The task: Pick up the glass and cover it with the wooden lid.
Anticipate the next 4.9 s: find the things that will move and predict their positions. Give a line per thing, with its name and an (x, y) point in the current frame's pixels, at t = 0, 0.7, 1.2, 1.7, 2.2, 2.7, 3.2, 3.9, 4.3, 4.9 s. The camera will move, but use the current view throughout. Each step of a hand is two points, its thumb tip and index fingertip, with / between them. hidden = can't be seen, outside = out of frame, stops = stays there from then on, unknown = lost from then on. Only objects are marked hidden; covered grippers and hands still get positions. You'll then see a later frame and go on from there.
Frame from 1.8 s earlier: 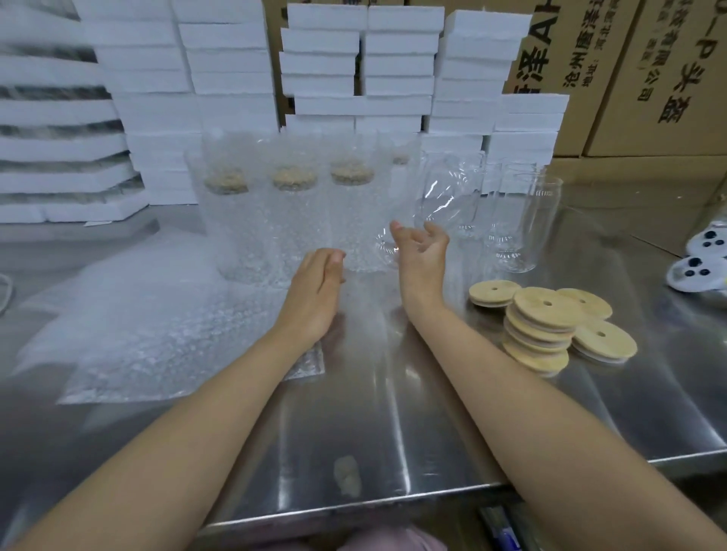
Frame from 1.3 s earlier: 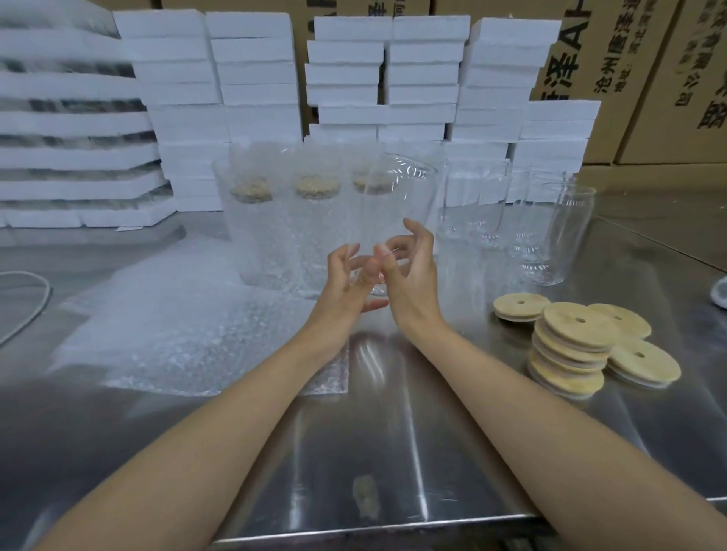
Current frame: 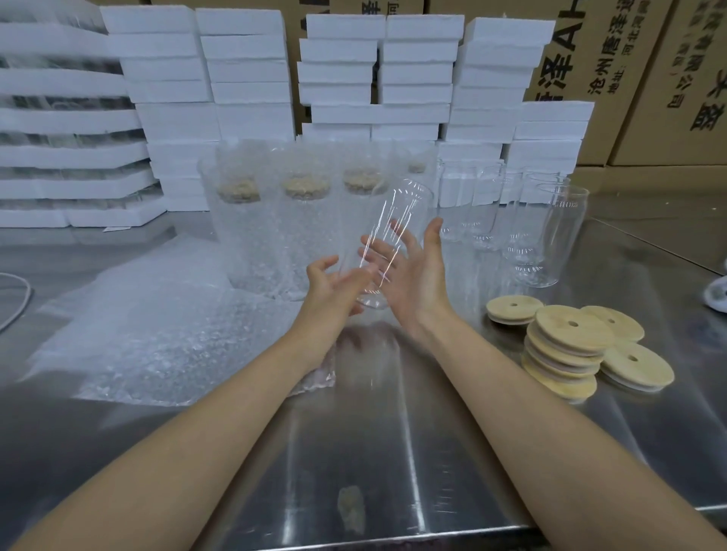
clear drinking glass: (390, 242) (387, 243) (351, 267) (341, 270) (389, 237) (392, 231) (394, 248) (399, 231) (402, 239) (334, 246)
left hand: (375, 262)/(345, 256) (345, 253)/(373, 284) (339, 262)/(368, 263) (325, 251)/(360, 265) (374, 267)/(354, 231) (384, 265)/(353, 194) (389, 285)/(374, 214) (342, 239)/(391, 276) (345, 255)/(361, 249) (352, 250)/(299, 234)
right hand: (435, 218)/(386, 221) (374, 234)/(419, 201) (323, 301)/(360, 219) (314, 297)/(350, 213) (423, 197)/(424, 204) (405, 217)/(351, 231) (443, 218)/(405, 232) (445, 211)/(410, 206) (414, 202)/(410, 205) (426, 237)/(415, 226)

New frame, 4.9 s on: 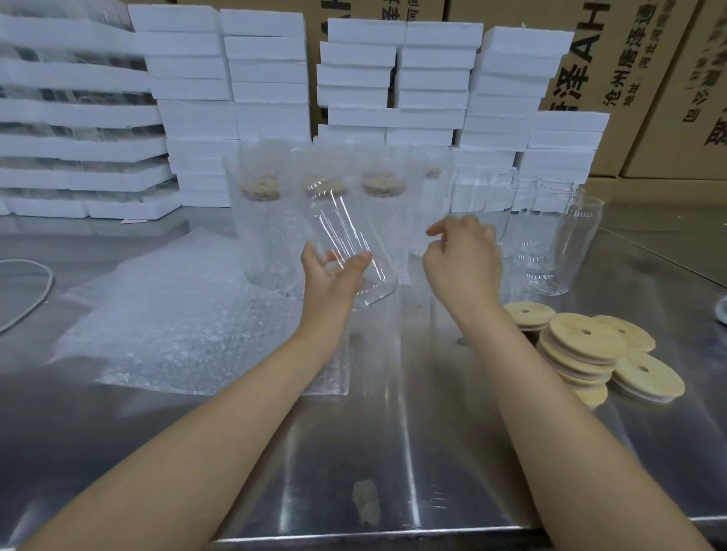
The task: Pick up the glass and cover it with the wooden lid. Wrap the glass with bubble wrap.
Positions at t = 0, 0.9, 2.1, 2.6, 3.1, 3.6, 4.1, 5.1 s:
clear drinking glass: (351, 247) (355, 239) (381, 264) (403, 282) (401, 286) (410, 264) (423, 255) (420, 264)
round wooden lid: (528, 312) hidden (435, 237) (426, 213) (421, 225) (421, 211) (445, 206) (468, 231)
bubble wrap bag: (227, 343) (227, 343) (227, 343) (227, 343) (227, 343) (236, 346) (292, 333) (307, 314)
left hand: (370, 251)/(316, 233) (348, 236)/(360, 240) (379, 264)/(379, 246) (400, 280)/(404, 259) (402, 279)/(394, 257) (356, 303)/(311, 319) (352, 302)/(348, 313) (385, 270)/(381, 257)
right hand: (442, 240)/(431, 230) (462, 307)/(461, 298) (447, 213)/(435, 222) (434, 201)/(424, 204) (403, 225)/(415, 215) (386, 243)/(442, 190) (404, 231)/(462, 197) (420, 224)/(466, 239)

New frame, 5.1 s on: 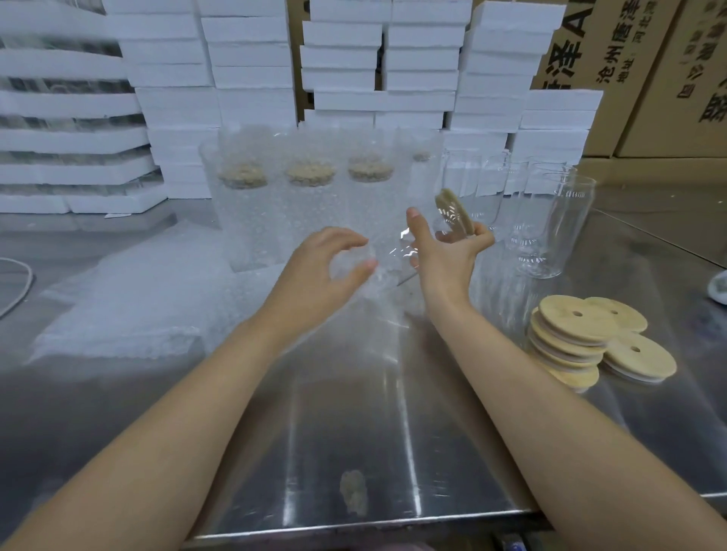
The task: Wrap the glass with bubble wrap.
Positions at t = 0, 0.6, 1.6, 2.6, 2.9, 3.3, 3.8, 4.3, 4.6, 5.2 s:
clear drinking glass: (409, 250) (370, 256) (335, 249) (336, 247) (349, 253) (362, 257) (365, 262) (365, 264) (334, 238) (356, 258)
round wooden lid: (454, 214) (435, 227) (392, 221) (358, 191) (356, 186) (365, 195) (368, 202) (369, 204) (317, 176) (352, 195)
bubble wrap bag: (290, 304) (313, 272) (323, 251) (343, 232) (352, 235) (363, 233) (363, 234) (367, 234) (330, 216) (357, 232)
left hand: (372, 257)/(368, 244) (403, 264)/(413, 209) (394, 259)/(338, 191) (380, 249)/(322, 198) (358, 239)/(343, 216) (324, 243)/(328, 237) (322, 228)/(327, 232) (387, 292)/(336, 223) (345, 254)/(326, 217) (362, 278)/(338, 234)
right hand: (408, 208)/(456, 223) (397, 209)/(427, 238) (376, 203)/(394, 219) (452, 170)/(436, 161) (387, 215)/(377, 213) (403, 204)/(399, 209) (405, 202)/(393, 205) (402, 287)/(388, 290) (380, 258)/(373, 271) (396, 287)/(403, 295)

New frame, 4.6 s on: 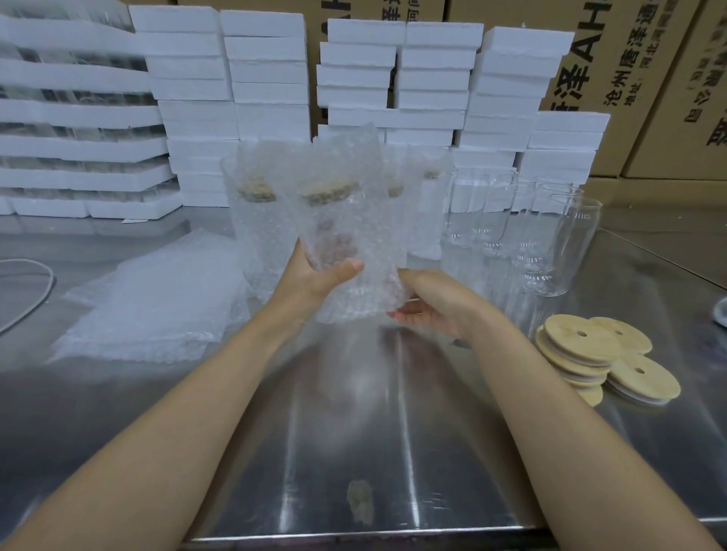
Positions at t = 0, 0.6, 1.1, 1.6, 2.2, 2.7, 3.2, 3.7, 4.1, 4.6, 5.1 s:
clear drinking glass: (345, 251) (366, 271) (369, 272) (370, 273) (475, 219) (474, 239) (438, 229) (430, 228) stops
round wooden lid: (332, 192) (365, 211) (371, 214) (374, 213) (483, 169) (485, 198) (441, 186) (431, 185) stops
bubble wrap bag: (343, 231) (368, 246) (373, 248) (372, 247) (480, 197) (476, 226) (440, 216) (433, 215) stops
left hand: (356, 267)/(338, 231) (371, 291)/(349, 247) (381, 288)/(359, 241) (386, 271)/(358, 242) (339, 249)/(345, 253) (340, 258)/(358, 272) (346, 259)/(365, 277) (347, 257)/(368, 279) (348, 259)/(368, 282) stops
right hand: (389, 272)/(381, 284) (403, 300)/(410, 309) (412, 275)/(396, 265) (363, 287)/(384, 236) (441, 219)/(488, 198) (444, 236)/(508, 223) (416, 225)/(471, 208) (410, 226)/(465, 208) (457, 230)/(498, 215) (508, 260)/(575, 250) (515, 250)/(587, 261)

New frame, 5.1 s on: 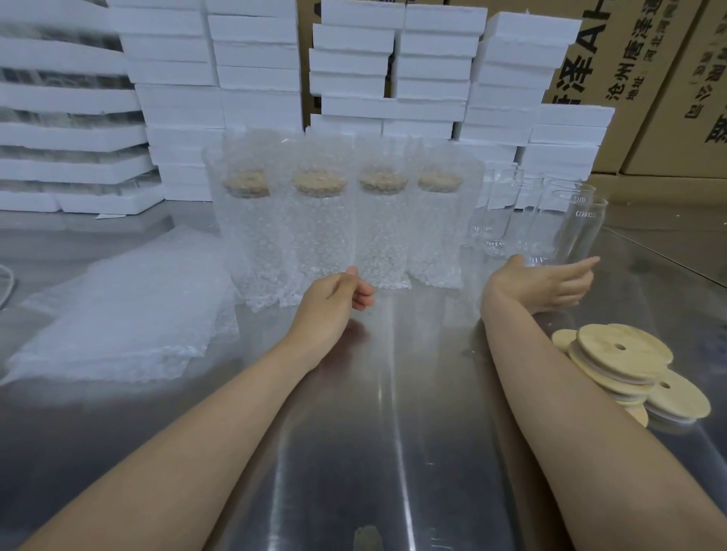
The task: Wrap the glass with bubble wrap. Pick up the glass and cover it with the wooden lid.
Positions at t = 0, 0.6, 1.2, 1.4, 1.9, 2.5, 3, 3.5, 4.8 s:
clear drinking glass: (567, 245) (506, 229) (429, 234) (414, 237) (368, 262) (384, 257) (408, 254) (410, 258) (424, 247)
left hand: (349, 265)/(371, 290) (358, 272)/(374, 296) (402, 294)/(388, 263) (405, 293)/(386, 262) (384, 289)/(380, 238) (374, 293)/(350, 232) (409, 298)/(373, 213) (416, 302)/(378, 211) (395, 279)/(386, 262)
right hand: (523, 251)/(600, 264) (461, 249)/(535, 240) (419, 245)/(437, 216) (416, 245)/(423, 220) (359, 302)/(388, 225) (361, 297)/(398, 231) (436, 234)/(380, 241) (424, 231)/(362, 249) (438, 223)/(434, 215)

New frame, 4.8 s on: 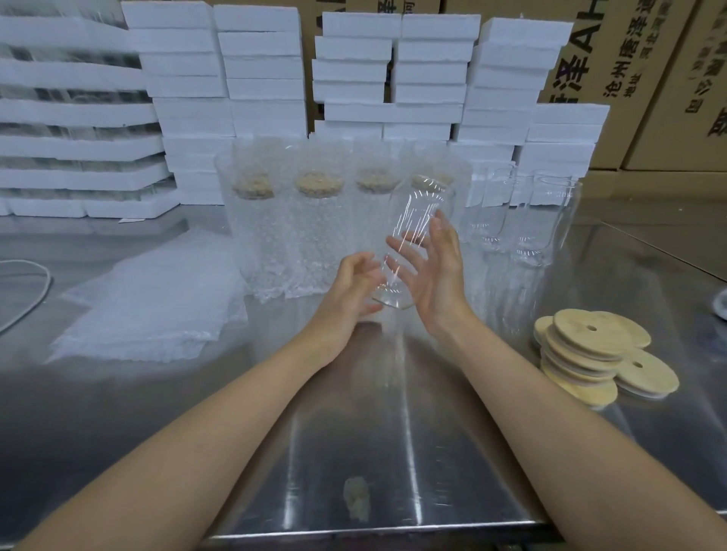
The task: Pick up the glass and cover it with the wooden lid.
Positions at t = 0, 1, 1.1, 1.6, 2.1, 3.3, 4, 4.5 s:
clear drinking glass: (413, 241) (389, 237) (388, 237) (394, 244) (386, 273) (368, 260) (370, 260) (393, 273)
round wooden lid: (593, 331) (593, 331) (593, 331) (593, 331) (593, 331) (437, 304) (437, 251) (436, 196)
left hand: (386, 270)/(380, 255) (388, 269)/(347, 238) (361, 255)/(347, 245) (341, 248)/(383, 276) (411, 293)/(363, 243) (389, 289)/(336, 240) (392, 289)/(338, 239) (412, 306)/(373, 244)
right hand: (426, 219)/(424, 212) (409, 221)/(409, 216) (418, 217)/(405, 219) (425, 212)/(397, 212) (354, 240)/(385, 213) (410, 296)/(434, 287) (414, 280)/(434, 296) (446, 186)/(432, 190)

